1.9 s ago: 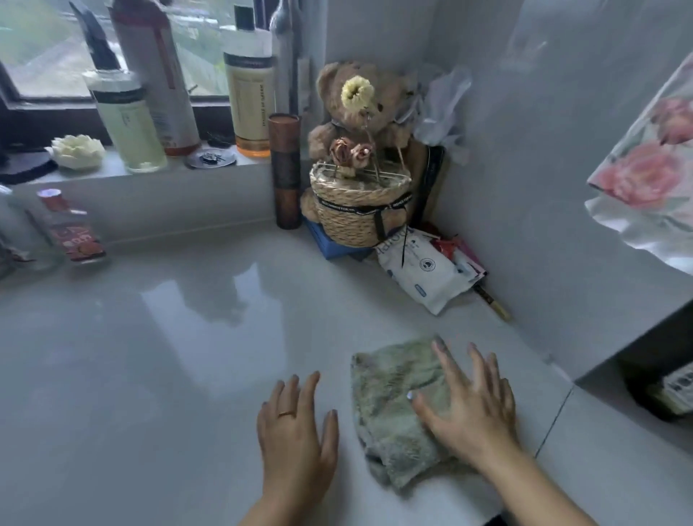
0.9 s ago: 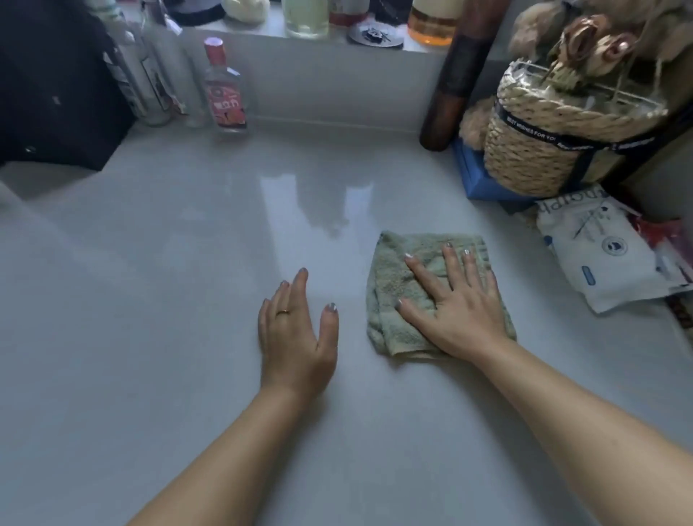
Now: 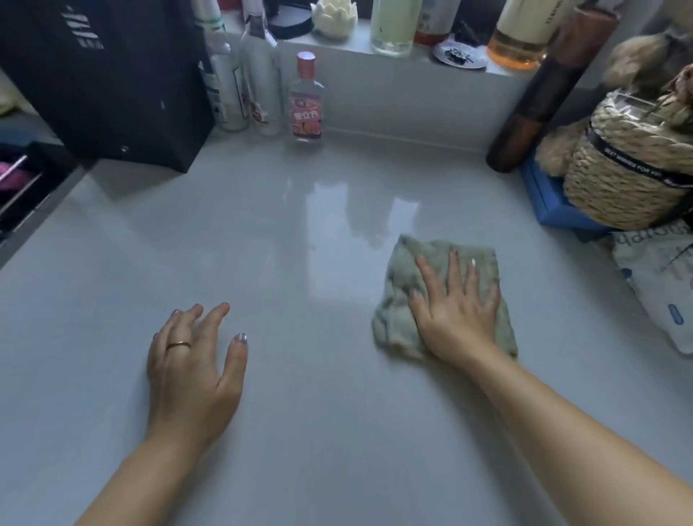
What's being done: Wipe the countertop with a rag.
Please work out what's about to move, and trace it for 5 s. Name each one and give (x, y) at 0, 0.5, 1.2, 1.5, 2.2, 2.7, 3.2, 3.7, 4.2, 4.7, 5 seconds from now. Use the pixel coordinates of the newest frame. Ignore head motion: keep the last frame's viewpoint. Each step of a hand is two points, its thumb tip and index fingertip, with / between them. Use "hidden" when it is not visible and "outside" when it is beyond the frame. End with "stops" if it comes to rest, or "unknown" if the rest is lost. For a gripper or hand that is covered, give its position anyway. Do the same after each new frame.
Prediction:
green rag: (444, 299) (395, 228) (227, 293) (200, 231) (154, 286) (619, 500) outside outside outside (260, 507) (32, 503)
left hand: (241, 337)/(227, 308) (121, 311)/(88, 292) (15, 336)/outside (10, 336)/outside outside (220, 386)/(199, 349) (223, 378)/(205, 347) (257, 388)/(239, 345) (260, 384)/(239, 349) outside outside
right hand: (413, 289)/(420, 254) (370, 214)/(381, 187) (189, 285)/(202, 251) (164, 232)/(174, 202) (110, 290)/(111, 251) (582, 481)/(578, 412) outside/(679, 476) outside outside/(456, 467) outside/(226, 465) outside

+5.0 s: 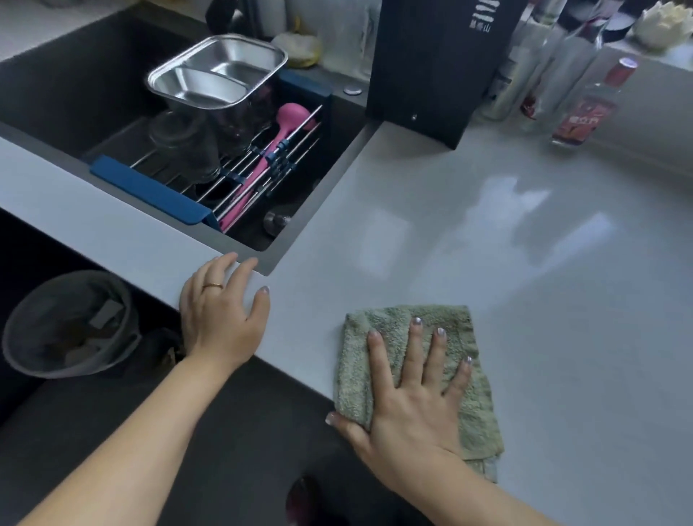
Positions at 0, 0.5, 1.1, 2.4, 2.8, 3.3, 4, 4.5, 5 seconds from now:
green rag: (415, 382) (300, 306) (591, 411) outside (640, 286) (476, 216) (351, 208) (263, 285) (562, 458)
left hand: (262, 288)/(250, 262) (245, 282)/(243, 252) (443, 336)/(430, 289) (634, 401)/(557, 330) (499, 287)/(458, 245) (373, 226)/(361, 211) (248, 239)/(246, 221) (194, 248)/(199, 233) (380, 345)/(361, 309)
right hand: (327, 410)/(383, 326) (225, 347)/(253, 265) (509, 376)/(545, 326) outside (567, 276)/(571, 236) (425, 224)/(434, 186) (303, 218)/(316, 182) (196, 325)/(202, 258) (479, 511)/(482, 419)

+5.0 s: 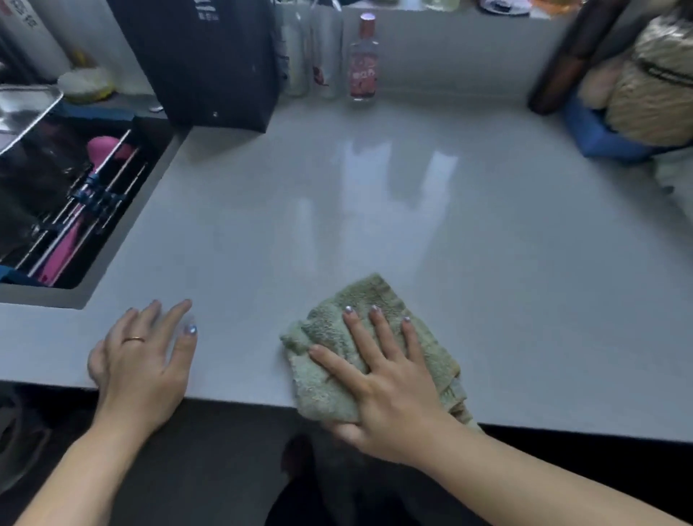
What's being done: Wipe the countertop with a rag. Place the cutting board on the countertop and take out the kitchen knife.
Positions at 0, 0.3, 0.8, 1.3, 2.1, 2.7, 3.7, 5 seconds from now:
green rag: (370, 356) (660, 381) outside outside stops
left hand: (190, 327)/(189, 303) (332, 327)/(319, 299) (487, 313)/(468, 280) (511, 294)/(517, 255) outside unknown
right hand: (325, 431)/(319, 354) (597, 364)/(613, 312) (657, 346)/(685, 313) (657, 320)/outside outside unknown

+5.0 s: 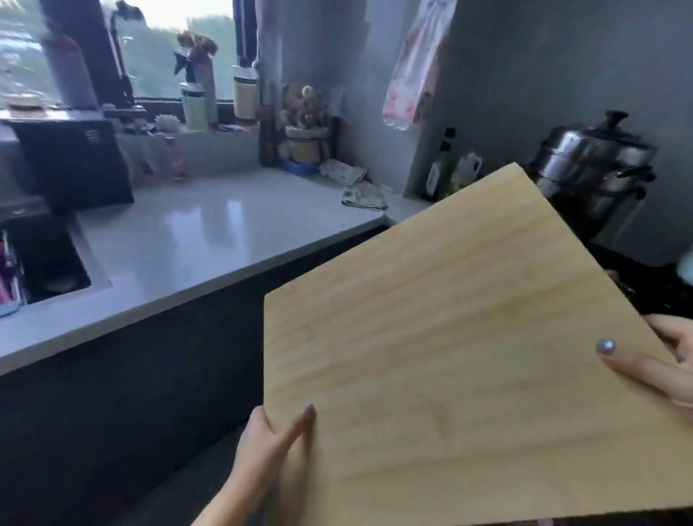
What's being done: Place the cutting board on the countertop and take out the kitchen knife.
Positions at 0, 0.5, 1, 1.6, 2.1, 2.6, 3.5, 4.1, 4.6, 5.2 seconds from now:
wooden cutting board: (466, 380) hidden hidden hidden hidden (228, 247) (222, 228) stops
cleaver with wooden handle: (81, 114) (81, 114) (81, 114) (81, 114) (81, 114) (81, 114) hidden hidden (257, 159) (308, 184)

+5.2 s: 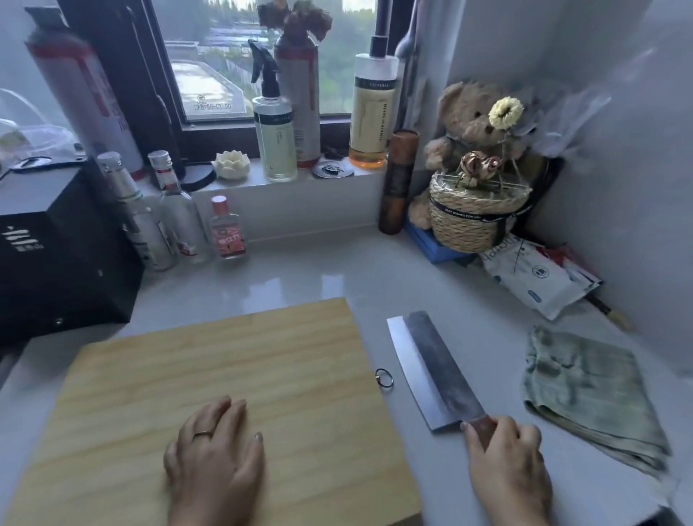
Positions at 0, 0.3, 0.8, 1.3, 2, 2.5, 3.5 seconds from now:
green rag: (590, 393) (590, 393) (602, 387) (561, 384) hidden hidden hidden
left hand: (263, 441)/(247, 403) (279, 438)/(261, 398) (392, 400)/(370, 370) (359, 422)/(337, 391) unknown
right hand: (462, 421)/(488, 421) (452, 419)/(480, 421) (607, 404)/(668, 414) (578, 387)/(581, 381) unknown

